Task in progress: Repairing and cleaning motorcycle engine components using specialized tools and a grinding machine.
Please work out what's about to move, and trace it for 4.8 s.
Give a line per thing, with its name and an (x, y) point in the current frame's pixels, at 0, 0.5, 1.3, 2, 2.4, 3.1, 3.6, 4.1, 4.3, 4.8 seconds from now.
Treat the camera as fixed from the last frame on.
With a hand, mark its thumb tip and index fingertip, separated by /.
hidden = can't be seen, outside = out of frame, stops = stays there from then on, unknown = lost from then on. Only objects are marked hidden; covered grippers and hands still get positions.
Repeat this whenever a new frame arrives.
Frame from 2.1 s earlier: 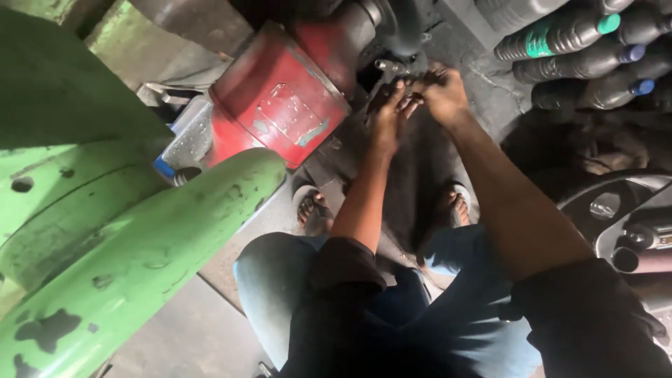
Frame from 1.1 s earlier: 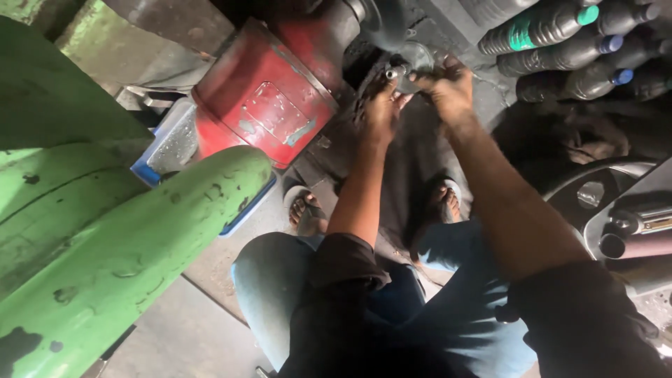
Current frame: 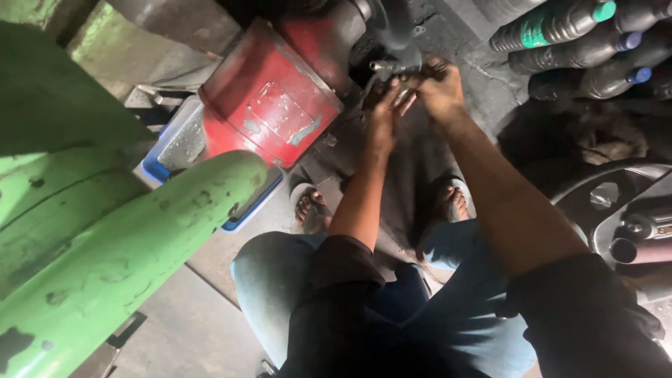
steel crankshaft half (disc with shaft): (401, 63) (407, 56) (412, 77) (406, 71) (414, 70) (409, 67) (479, 62) (433, 223) (290, 317) (197, 323)
left hand: (392, 82)/(395, 75) (397, 78)/(399, 71) (394, 75)/(411, 76) (409, 90)/(398, 73) (412, 92)/(406, 78) (412, 90)/(404, 81) (492, 89)/(496, 64) (470, 327)/(472, 291) outside (198, 336)/(192, 337)
right hand: (410, 80)/(414, 70) (411, 76)/(411, 67) (425, 83)/(430, 76) (427, 92)/(431, 83) (425, 83)/(439, 66) (421, 81)/(433, 70) (578, 44)/(543, 45) outside outside (357, 196)/(369, 183)

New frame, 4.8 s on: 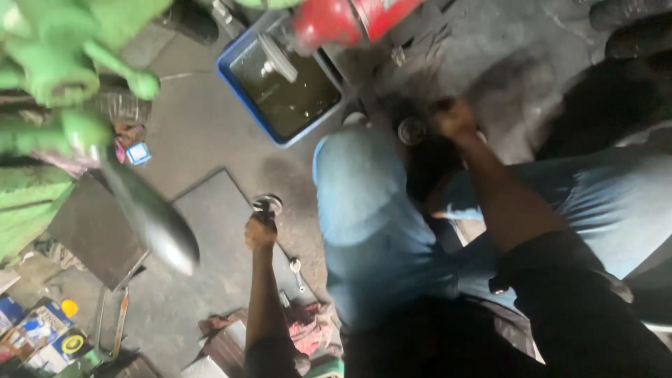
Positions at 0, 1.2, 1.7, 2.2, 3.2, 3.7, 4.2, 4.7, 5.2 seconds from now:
steel crankshaft half (disc with shaft): (267, 206) (257, 128) stops
steel crankshaft half (disc with shaft): (412, 130) (328, 104) (323, 105) (330, 115) (320, 96) (316, 88) (311, 92) (308, 94) (315, 94)
left hand: (273, 206)/(265, 209) (344, 132)/(331, 138) (323, 132)/(307, 109) (326, 139)/(326, 127) (316, 103)/(321, 99) (318, 104)/(308, 95) (311, 100)/(308, 91) (311, 100)/(308, 91) (317, 101)/(314, 93)
right hand: (433, 112)/(445, 103) (340, 133)/(338, 133) (328, 129)/(319, 118) (316, 99)/(315, 110) (334, 85)/(328, 90) (326, 75)/(321, 84) (325, 81)/(319, 91) (324, 83)/(318, 93) (333, 84)/(325, 92)

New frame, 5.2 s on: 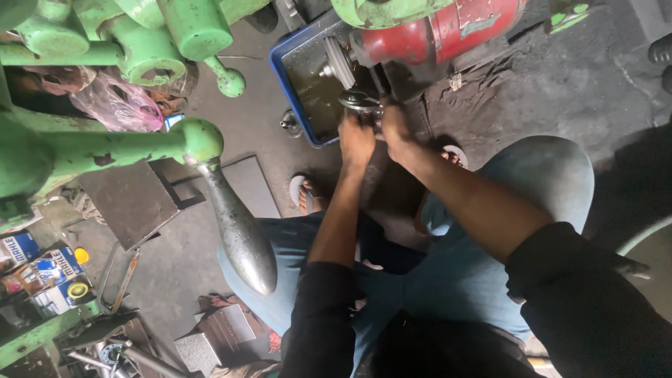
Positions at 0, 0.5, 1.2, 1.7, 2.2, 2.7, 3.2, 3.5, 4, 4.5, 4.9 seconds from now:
left hand: (364, 113)/(363, 103) (365, 112)/(361, 102) (360, 111)/(356, 102) (367, 113)/(364, 104) (363, 113)/(360, 103) (366, 114)/(360, 103) (368, 116)/(363, 107) (363, 114)/(357, 105) (366, 119)/(359, 108) (358, 118)/(350, 112) (359, 119)/(352, 112)

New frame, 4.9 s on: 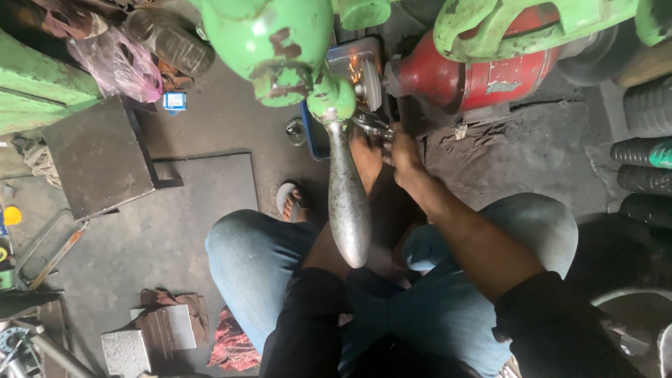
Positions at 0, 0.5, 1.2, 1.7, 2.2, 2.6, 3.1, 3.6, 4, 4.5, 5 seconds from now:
left hand: (374, 136)/(368, 129) (372, 132)/(365, 126) (375, 132)/(370, 121) (376, 129)/(370, 122) (382, 130)/(376, 125) (382, 133)/(375, 126) (372, 130)/(366, 123) (374, 132)/(366, 126) (382, 139)/(379, 129) (373, 150)/(364, 136) (344, 142)/(352, 130)
right hand: (397, 126)/(384, 131) (392, 124)/(378, 131) (397, 124)/(383, 128) (395, 120)/(381, 127) (402, 124)/(386, 128) (402, 125)/(387, 127) (392, 120)/(379, 126) (394, 121)/(380, 126) (405, 126)/(389, 130) (401, 125)/(390, 128) (382, 127)/(374, 128)

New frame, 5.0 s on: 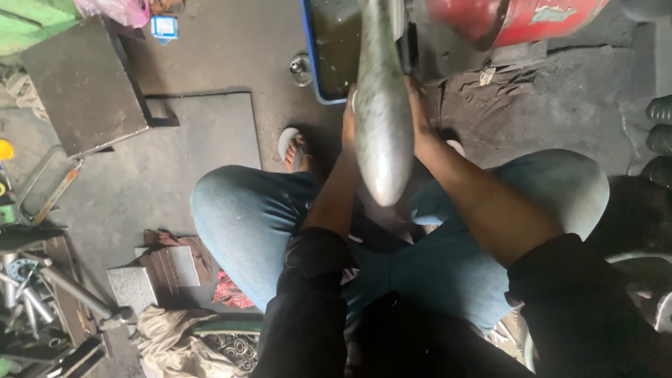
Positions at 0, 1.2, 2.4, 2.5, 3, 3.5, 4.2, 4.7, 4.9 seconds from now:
left hand: (358, 98)/(366, 84) (378, 94)/(370, 61) (381, 90)/(375, 62) (381, 89)/(377, 61) (384, 97)/(377, 63) (377, 83)/(370, 57) (384, 92)/(385, 71) (381, 91)/(381, 82) (383, 98)/(388, 83)
right hand: (402, 82)/(392, 83) (404, 80)/(393, 87) (403, 86)/(390, 89) (404, 85)/(391, 88) (407, 87)/(395, 90) (409, 71)/(394, 74) (386, 93)/(380, 92) (399, 85)/(401, 81) (401, 79)/(409, 70)

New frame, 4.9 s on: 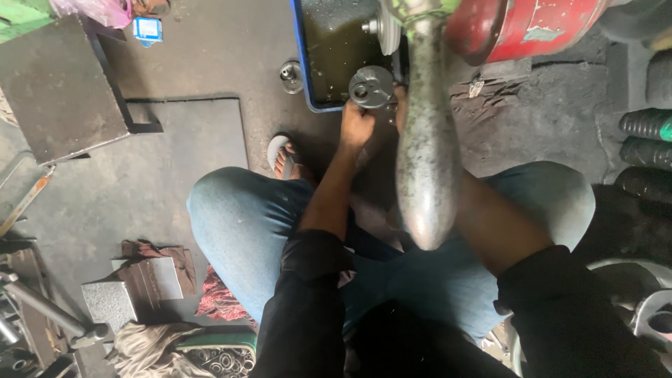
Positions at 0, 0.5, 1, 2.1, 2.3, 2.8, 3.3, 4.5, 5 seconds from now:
steel crankshaft half (disc with shaft): (371, 87) (397, 78) (389, 79) (400, 83) (390, 85) (394, 84) (402, 88) stops
left hand: (375, 109)/(380, 95) (394, 98)/(393, 93) (382, 101)/(375, 84) (392, 94)/(396, 95) (391, 97)/(393, 93) (394, 108)/(394, 100) stops
right hand: (394, 91)/(401, 82) (409, 73)/(396, 82) (414, 74)/(400, 81) (411, 75)/(398, 79) (409, 79)/(398, 80) (415, 82)/(404, 88) (419, 83)/(405, 90) stops

